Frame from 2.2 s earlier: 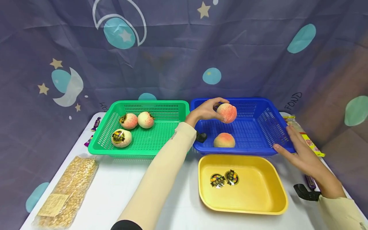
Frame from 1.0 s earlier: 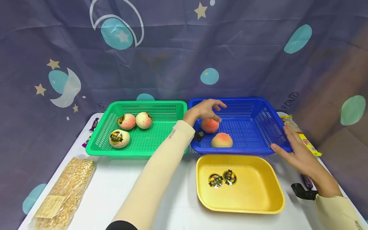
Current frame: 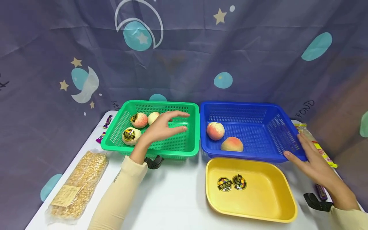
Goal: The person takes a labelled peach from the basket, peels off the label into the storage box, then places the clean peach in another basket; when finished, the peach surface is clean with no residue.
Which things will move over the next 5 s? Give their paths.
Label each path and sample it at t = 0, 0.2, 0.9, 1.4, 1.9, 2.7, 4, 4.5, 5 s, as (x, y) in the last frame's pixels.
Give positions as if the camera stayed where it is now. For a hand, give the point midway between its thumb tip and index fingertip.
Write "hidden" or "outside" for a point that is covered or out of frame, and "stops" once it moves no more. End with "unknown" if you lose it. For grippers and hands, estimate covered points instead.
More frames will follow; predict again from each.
reddish pink peach: (153, 118) (153, 118) (153, 118) (153, 118) (153, 118) (153, 118) (159, 122) stops
left hand: (194, 122) (177, 122) (129, 126) (125, 133) (124, 133) unknown
right hand: (300, 143) (299, 143) (298, 135) (262, 119) (203, 113) (166, 112) (160, 119) (164, 116) (162, 120)

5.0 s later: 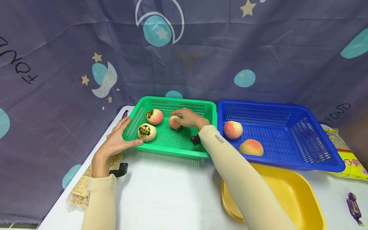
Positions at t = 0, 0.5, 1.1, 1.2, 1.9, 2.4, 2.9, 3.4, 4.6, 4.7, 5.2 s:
reddish pink peach: (176, 121) (178, 121) (180, 124) (185, 131) (202, 175) (201, 185) (202, 181) stops
round black and yellow label: hidden hidden (179, 133) (184, 140) (203, 187) (200, 194) (201, 185) (205, 186) (204, 185) (205, 185) (216, 176)
right hand: (177, 118) (181, 119) (183, 121) (188, 127) (203, 174) (205, 180) (209, 171) (214, 171) (203, 184) (206, 185) (220, 176)

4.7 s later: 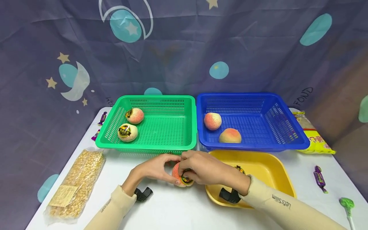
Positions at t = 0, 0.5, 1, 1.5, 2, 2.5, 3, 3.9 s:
reddish pink peach: (182, 174) (183, 174) (183, 174) (183, 175) (182, 175) (178, 181) (190, 143) (237, 101)
round black and yellow label: (186, 178) (194, 168) (235, 173) (237, 192) (235, 196) stops
left hand: (188, 175) (188, 175) (188, 175) (188, 175) (187, 176) (183, 182) (194, 142) (244, 100)
right hand: (188, 177) (199, 167) (237, 169) (243, 189) (248, 188) (288, 142) (296, 132) (298, 133)

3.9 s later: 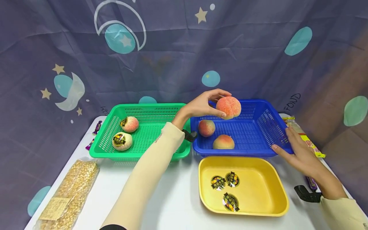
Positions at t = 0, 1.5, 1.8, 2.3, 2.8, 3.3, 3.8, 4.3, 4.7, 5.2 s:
reddish pink peach: (228, 107) (222, 124) (223, 128) stops
left hand: (235, 106) (229, 121) (232, 114) (214, 116) (157, 122) (126, 132) (113, 138) (113, 134) stops

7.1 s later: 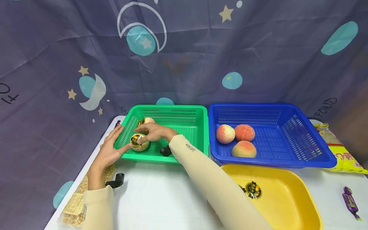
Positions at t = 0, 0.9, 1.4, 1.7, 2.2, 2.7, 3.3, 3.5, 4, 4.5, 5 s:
pale cream peach: (140, 142) (143, 143) (144, 144) (143, 139) (156, 135) (185, 158) (194, 195) stops
round black and yellow label: (136, 141) (139, 143) (140, 144) (139, 139) (155, 135) (184, 158) (193, 198) (191, 197) (194, 191) (198, 195) (198, 193)
right hand: (139, 137) (144, 142) (144, 144) (143, 139) (158, 135) (186, 156) (197, 194) (198, 191) (201, 183) (201, 184) (200, 190)

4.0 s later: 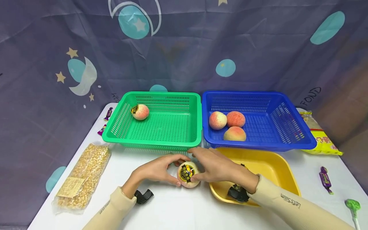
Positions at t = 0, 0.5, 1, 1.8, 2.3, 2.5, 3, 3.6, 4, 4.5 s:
pale cream peach: (189, 174) (191, 176) (189, 176) (187, 176) (187, 176) (187, 176) (187, 176) (187, 177) (184, 178) (203, 137)
round black and yellow label: (187, 173) (192, 176) (191, 174) (202, 169) (249, 168) (256, 175) (260, 186) (270, 197) stops
left hand: (191, 175) (195, 176) (194, 176) (191, 178) (191, 177) (191, 177) (190, 177) (190, 178) (188, 178) (207, 138)
right hand: (194, 167) (194, 167) (193, 173) (211, 166) (257, 165) (265, 173) (266, 186) (271, 176) (300, 135) (299, 129)

